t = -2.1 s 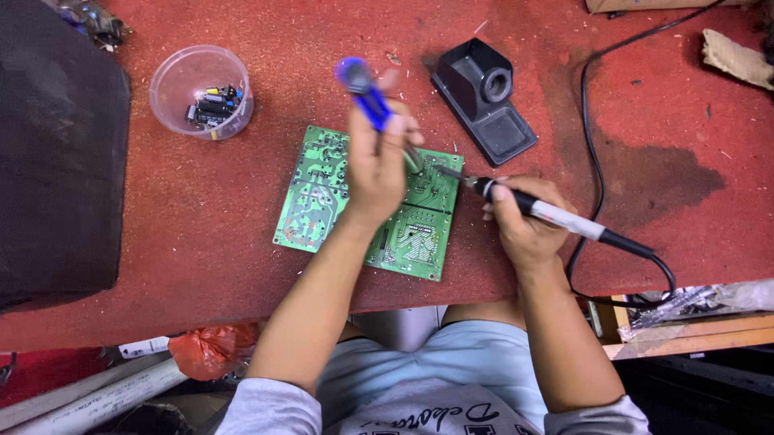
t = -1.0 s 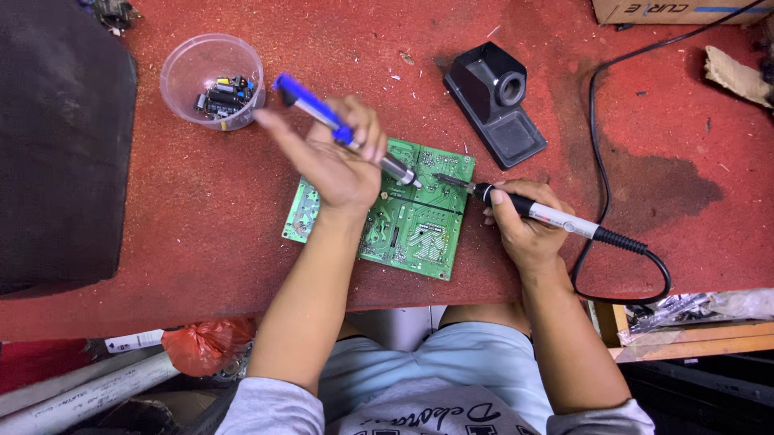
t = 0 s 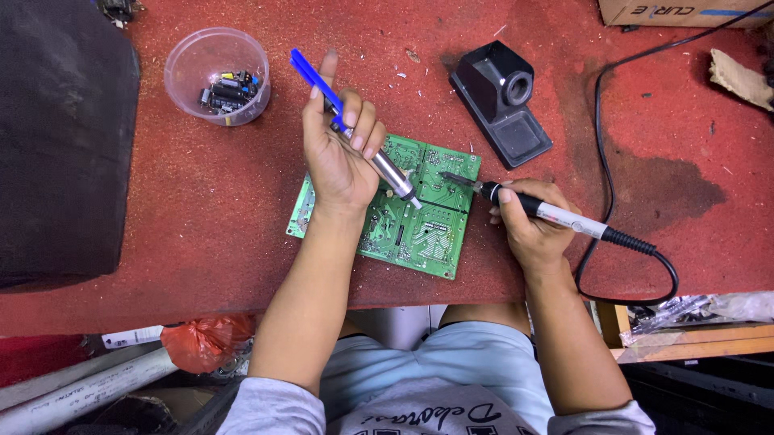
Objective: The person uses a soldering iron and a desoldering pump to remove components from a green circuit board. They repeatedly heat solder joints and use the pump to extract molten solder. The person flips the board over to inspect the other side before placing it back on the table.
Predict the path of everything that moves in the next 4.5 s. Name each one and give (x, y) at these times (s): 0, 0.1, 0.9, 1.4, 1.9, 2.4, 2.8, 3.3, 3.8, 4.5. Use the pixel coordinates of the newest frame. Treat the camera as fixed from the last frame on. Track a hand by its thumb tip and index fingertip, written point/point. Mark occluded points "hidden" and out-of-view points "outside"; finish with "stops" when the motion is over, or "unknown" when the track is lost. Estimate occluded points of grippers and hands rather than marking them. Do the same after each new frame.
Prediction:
blue and silver desoldering pump: (357, 135) (356, 134) (356, 131) (358, 128) (356, 124) (360, 117) (376, 117) (443, 118) (422, 113) (363, 106)
black and white soldering iron: (545, 211) (546, 212) (546, 213) (545, 212) (544, 211) (547, 211) (547, 211) (579, 211) (558, 213) (545, 213)
left hand: (319, 92)/(333, 57) (316, 91)/(332, 58) (312, 90)/(331, 60) (311, 91)/(333, 61) (309, 90)/(335, 62) (324, 94)/(345, 60) (361, 102)/(371, 70) (459, 131)/(455, 83) (438, 115)/(444, 93) (354, 91)/(346, 53)
right hand: (504, 189)/(507, 189) (502, 189)/(506, 188) (502, 189)/(505, 188) (501, 189)/(505, 188) (501, 188)/(504, 187) (502, 188)/(505, 187) (503, 189)/(508, 187) (535, 183)/(544, 181) (506, 191)/(516, 188) (502, 190)/(505, 190)

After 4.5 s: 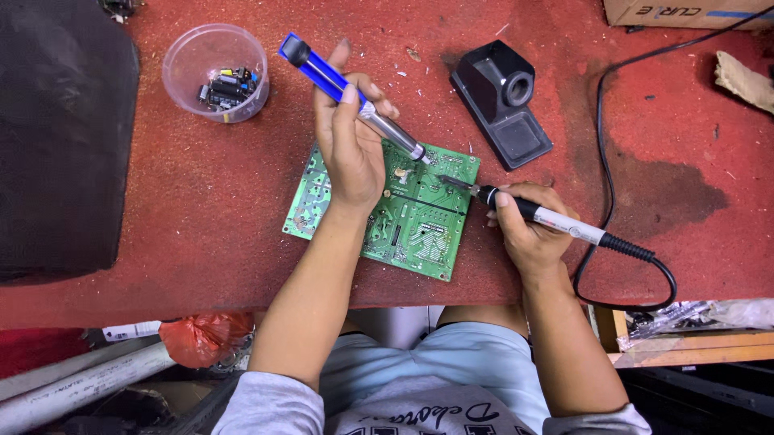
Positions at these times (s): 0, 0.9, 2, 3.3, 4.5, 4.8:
blue and silver desoldering pump: (360, 105) (356, 136) (356, 129) (356, 126) (357, 116) (359, 116)
left hand: (351, 90)/(344, 51) (329, 89)/(330, 47) (315, 87)/(341, 54) (313, 85)/(339, 56) (324, 91)/(344, 58) (319, 96)/(352, 65)

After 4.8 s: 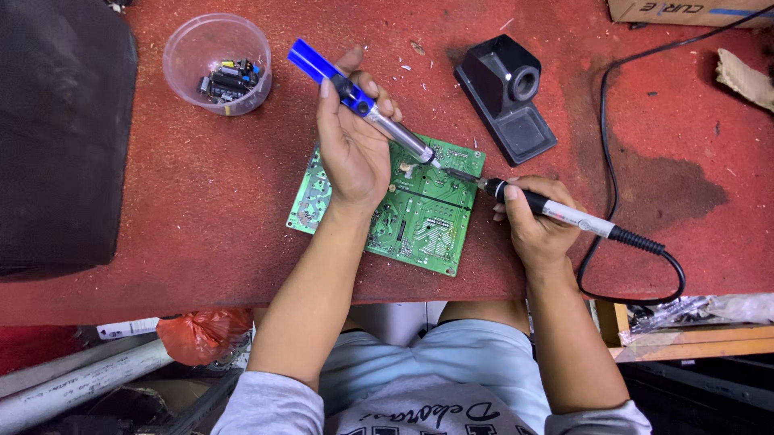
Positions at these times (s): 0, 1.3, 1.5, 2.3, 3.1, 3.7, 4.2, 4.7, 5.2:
blue and silver desoldering pump: (366, 109) (425, 111) (451, 113) (375, 103) (354, 133) (356, 128) (355, 126) (356, 125) (357, 115)
black and white soldering iron: (553, 209) (583, 209) (590, 208) (552, 212) stops
left hand: (326, 87)/(360, 56) (442, 116)/(452, 91) (464, 118)/(471, 85) (366, 82)/(341, 43) (321, 82)/(320, 46) (318, 79)/(328, 43) (318, 78)/(329, 44) (313, 78)/(328, 47) (319, 82)/(333, 46)
right hand: (509, 186)/(512, 186) (546, 180)/(552, 179) (551, 178)/(556, 177) (507, 186)/(511, 185) stops

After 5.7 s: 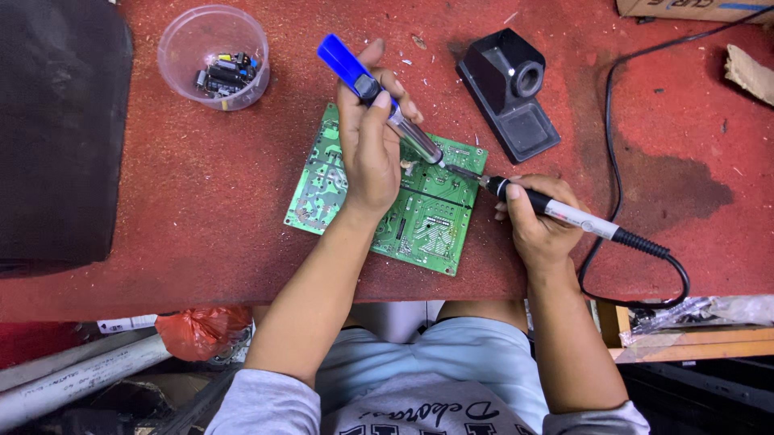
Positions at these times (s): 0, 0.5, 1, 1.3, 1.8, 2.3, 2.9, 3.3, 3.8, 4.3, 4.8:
blue and silver desoldering pump: (383, 105) (427, 106) (385, 90) (305, 95) (312, 143) (284, 169) (319, 65) (315, 26) (283, 23) (294, 48) (307, 53)
black and white soldering iron: (555, 209) (575, 211) (568, 208) (562, 203) (540, 172) (537, 181) (570, 176) (568, 183) (553, 197) stops
left hand: (385, 94)/(378, 50) (444, 111)/(427, 55) (386, 80)/(374, 44) (285, 70)/(265, 45) (304, 117)/(290, 92) (271, 143)/(265, 120) outside outside outside (287, 25)/outside (303, 32)/outside
right hand: (512, 185)/(515, 185) (535, 181)/(536, 181) (521, 183)/(530, 179) (530, 180)/(533, 172) (517, 153)/(511, 144) (513, 160)/(507, 153) (544, 157)/(539, 150) (537, 165)/(535, 157) (519, 180)/(519, 175) stops

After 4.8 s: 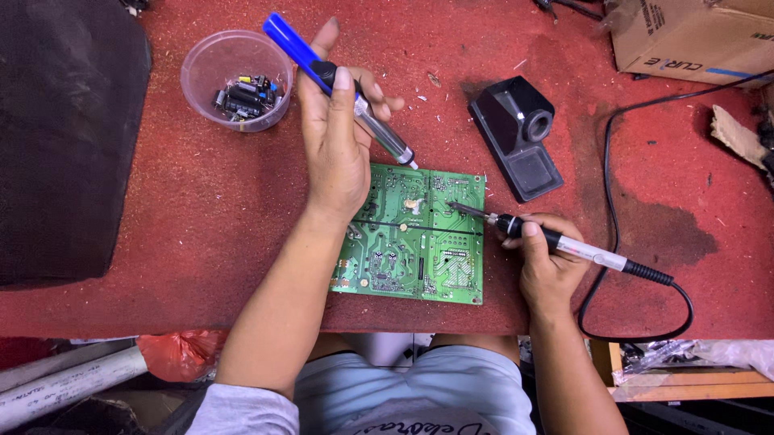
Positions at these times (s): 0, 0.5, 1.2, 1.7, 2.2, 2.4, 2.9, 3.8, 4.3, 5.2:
blue and silver desoldering pump: (343, 93) (352, 96) (357, 97) stops
black and white soldering iron: (562, 243) (565, 244) (562, 243) (565, 245) (563, 245) (562, 244) (565, 245) (563, 251) (542, 274) (526, 297)
left hand: (344, 75)/(330, 30) (351, 78)/(342, 33) (360, 82)/(355, 38) (359, 82)/(354, 39) (360, 82)/(357, 39) (360, 82)/(357, 41) (359, 83)/(358, 41) (360, 82)/(357, 41) (362, 84)/(357, 40) (366, 86)/(363, 45)
right hand: (529, 224)/(530, 221) (531, 222)/(530, 221) (529, 223)/(529, 220) (531, 225)/(530, 222) (530, 225)/(530, 222) (528, 224)/(528, 221) (531, 226)/(531, 223) (526, 230)/(526, 228) (506, 251)/(512, 243) (489, 268)/(494, 255)

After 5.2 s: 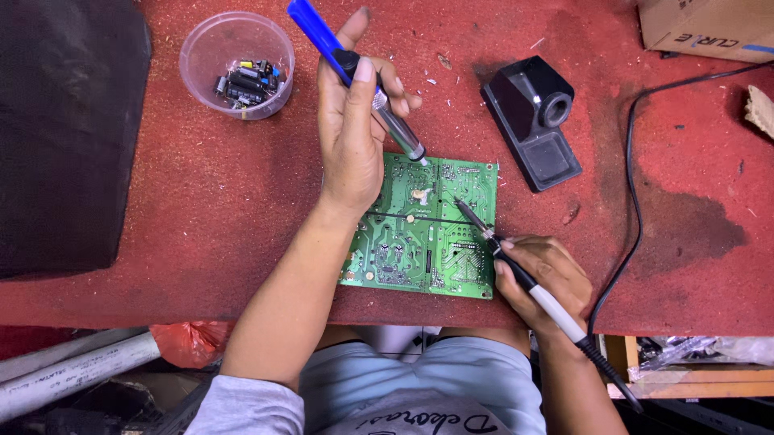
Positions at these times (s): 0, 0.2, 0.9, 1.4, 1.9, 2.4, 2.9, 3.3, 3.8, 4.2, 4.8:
blue and silver desoldering pump: (360, 83) (360, 82) (360, 83) (360, 84) (371, 87) (401, 98) (411, 103) stops
left hand: (365, 67)/(362, 22) (365, 66)/(362, 21) (367, 69)/(363, 21) (366, 67)/(363, 22) (378, 73)/(376, 27) (407, 87)/(413, 42) (412, 93)/(424, 47) stops
right hand: (498, 261)/(503, 247) (494, 258)/(502, 244) (494, 259)/(501, 245) (496, 261)/(503, 245) (497, 258)/(504, 244) (498, 257)/(505, 243) (496, 255)/(504, 241) (495, 253)/(504, 238) stops

